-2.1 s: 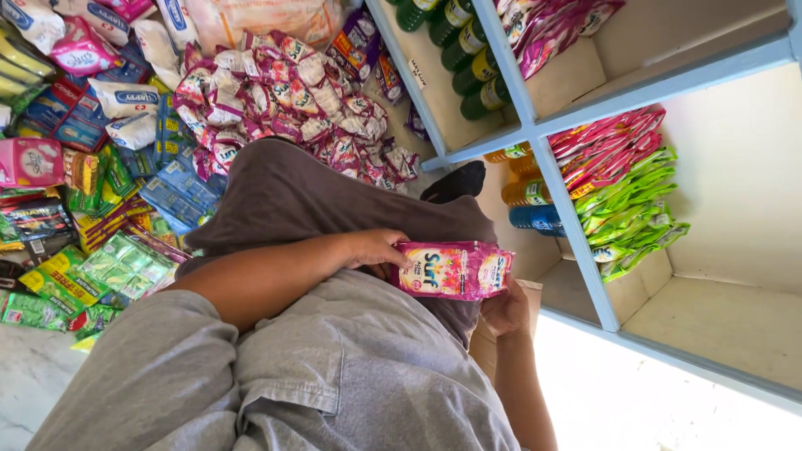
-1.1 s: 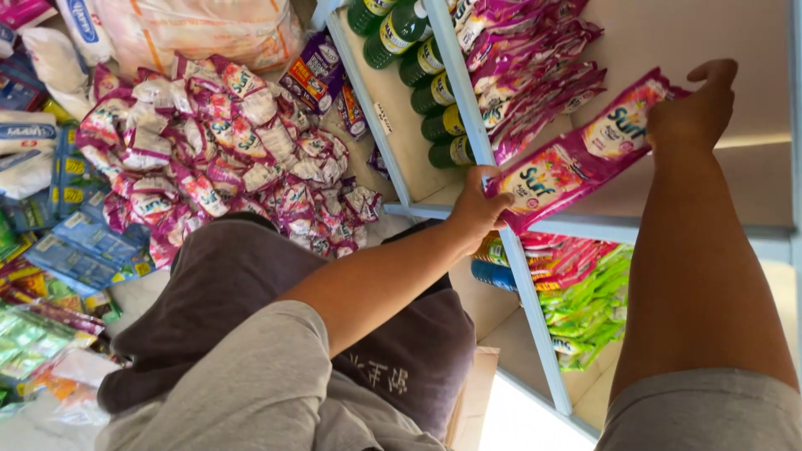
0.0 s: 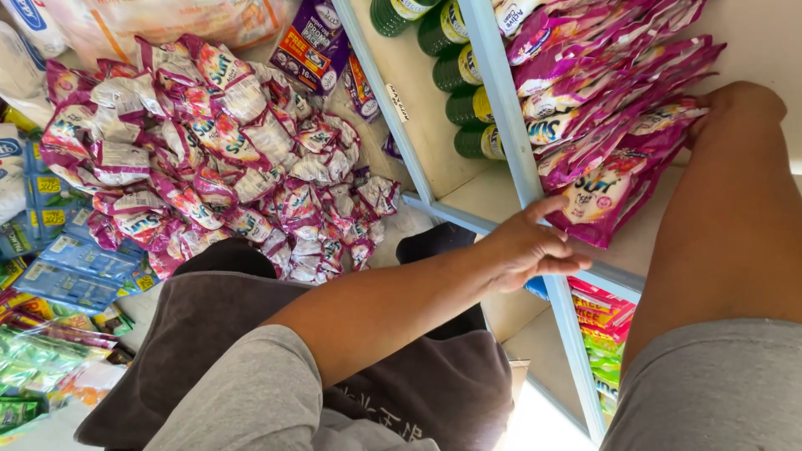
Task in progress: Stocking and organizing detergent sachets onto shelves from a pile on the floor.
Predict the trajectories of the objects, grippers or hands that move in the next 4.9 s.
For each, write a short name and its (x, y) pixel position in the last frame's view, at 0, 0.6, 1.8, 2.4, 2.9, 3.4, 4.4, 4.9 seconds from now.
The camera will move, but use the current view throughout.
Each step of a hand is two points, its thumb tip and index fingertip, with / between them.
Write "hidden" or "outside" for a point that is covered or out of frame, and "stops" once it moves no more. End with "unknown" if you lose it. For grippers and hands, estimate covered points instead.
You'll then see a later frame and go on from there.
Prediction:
pink Surf detergent sachet strip: (627, 169) (623, 164) (635, 171) (633, 161) (629, 162) (632, 167) (610, 203) (610, 203)
left hand: (569, 248)/(567, 204) (448, 275)/(458, 250) (398, 229)/(409, 212) (389, 219)/(397, 205) (382, 218)/(392, 204) (375, 217)/(383, 204) (354, 205)/(360, 189) (329, 176)/(332, 164)
right hand: (672, 115)/(684, 113) (632, 161)/(634, 162) (703, 131)/(670, 114) (702, 123)/(661, 98) (681, 142)/(644, 122) (667, 169)/(624, 138) (666, 156)/(682, 148) (385, 218)/(386, 207)

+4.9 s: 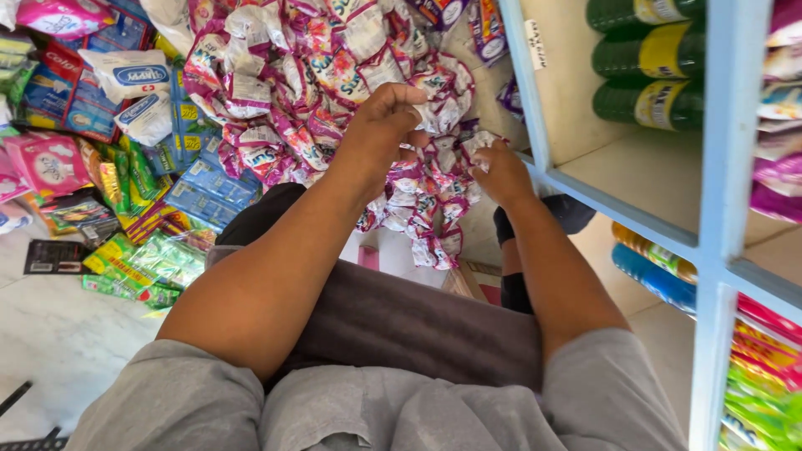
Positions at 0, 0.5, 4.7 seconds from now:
pink Surf detergent sachet strip: hidden (443, 167) (508, 435)
left hand: (416, 116)/(422, 101) (414, 116)/(419, 107) (196, 301)/(214, 273)
right hand: (471, 172)/(474, 160) (450, 167)/(451, 163) outside

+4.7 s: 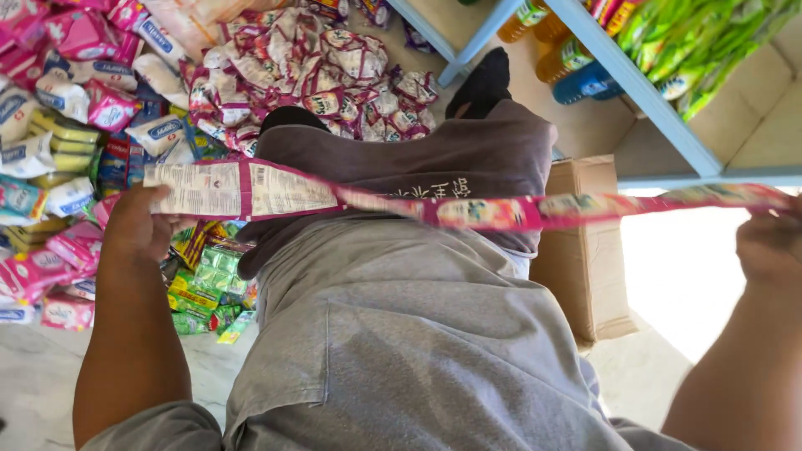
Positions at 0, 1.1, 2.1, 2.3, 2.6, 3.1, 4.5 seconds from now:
pink Surf detergent sachet strip: (457, 212) (380, 166) (501, 158) (517, 164) (450, 157) (436, 156) (480, 164)
left hand: (160, 185)/(171, 173) (206, 181)/(209, 187) (236, 140)/(240, 128) (259, 139)/(262, 126) (267, 139)/(268, 126) (294, 121)/(297, 105) (425, 157)/(427, 132)
right hand: (782, 202)/(781, 205) (520, 148)/(510, 137) (771, 167)/(755, 145) (751, 168)/(750, 143) (532, 152)/(534, 135) (438, 184)/(442, 149) (551, 171)/(524, 170)

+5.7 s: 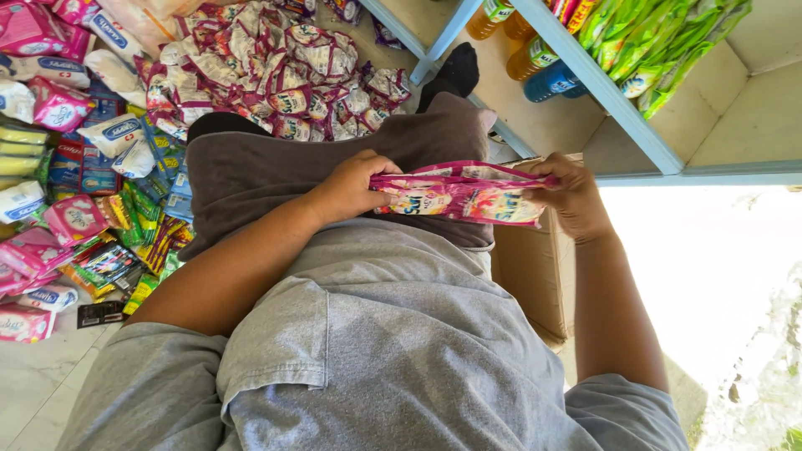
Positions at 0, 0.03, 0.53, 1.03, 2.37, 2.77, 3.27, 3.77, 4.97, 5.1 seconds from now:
pink Surf detergent sachet strip: (461, 194) (464, 191) (455, 161) (448, 153) outside outside outside outside outside outside
left hand: (392, 201)/(398, 174) (392, 201)/(398, 175) (383, 185)/(386, 160) (382, 193)/(383, 172) outside outside outside (322, 17)/outside outside outside
right hand: (525, 196)/(529, 179) (527, 193)/(532, 175) (510, 160)/(507, 142) (504, 150)/(496, 134) unknown

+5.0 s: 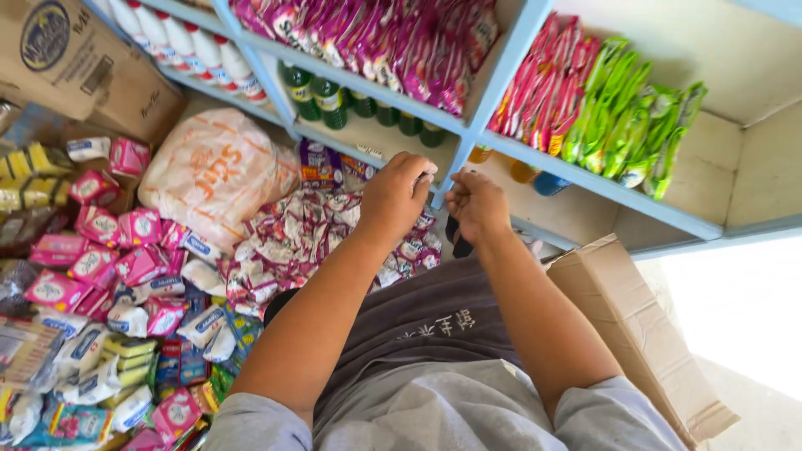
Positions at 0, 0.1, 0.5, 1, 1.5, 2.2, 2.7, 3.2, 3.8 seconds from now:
left hand: (431, 180)/(431, 169) (448, 157)/(449, 147) (435, 133)/(438, 123) (354, 291)/(355, 286) (389, 345)/(392, 334) (380, 377)/(385, 363) (322, 292)/(311, 274) (327, 284)/(327, 278) (300, 265)/(303, 266)
right hand: (469, 173)/(461, 178) (463, 160)/(456, 165) (476, 103)/(464, 108) (458, 240)/(454, 242) (434, 308)/(431, 299) (425, 334)/(424, 321) (400, 324)/(400, 310) (389, 311)/(388, 302) (394, 299)/(394, 293)

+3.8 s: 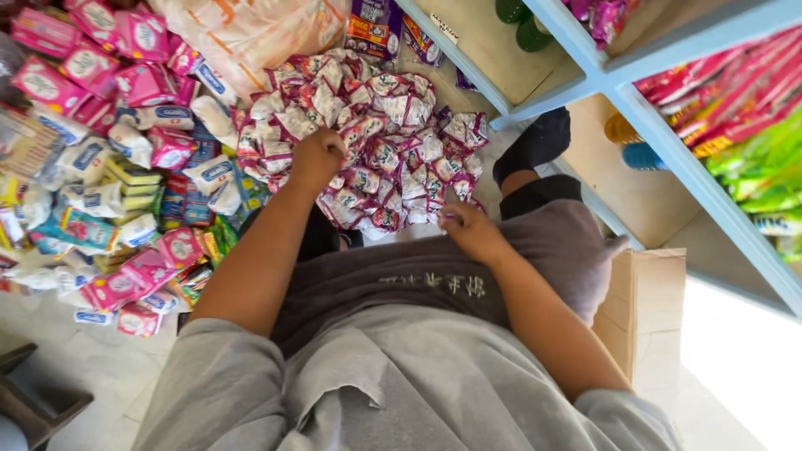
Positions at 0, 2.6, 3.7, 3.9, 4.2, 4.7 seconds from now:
pink Surf detergent sachet strip: (356, 135) (582, 312) (553, 339) (502, 309) stops
left hand: (338, 147)/(341, 149) (281, 210)/(301, 177) (354, 236)/(375, 208) (367, 241)/(384, 210) (366, 245)/(383, 213) (387, 248)/(400, 212)
right hand: (442, 221)/(443, 213) outside (724, 381)/(744, 349) (566, 336)/(580, 307) (584, 334)/(597, 309) (556, 341)/(563, 312)

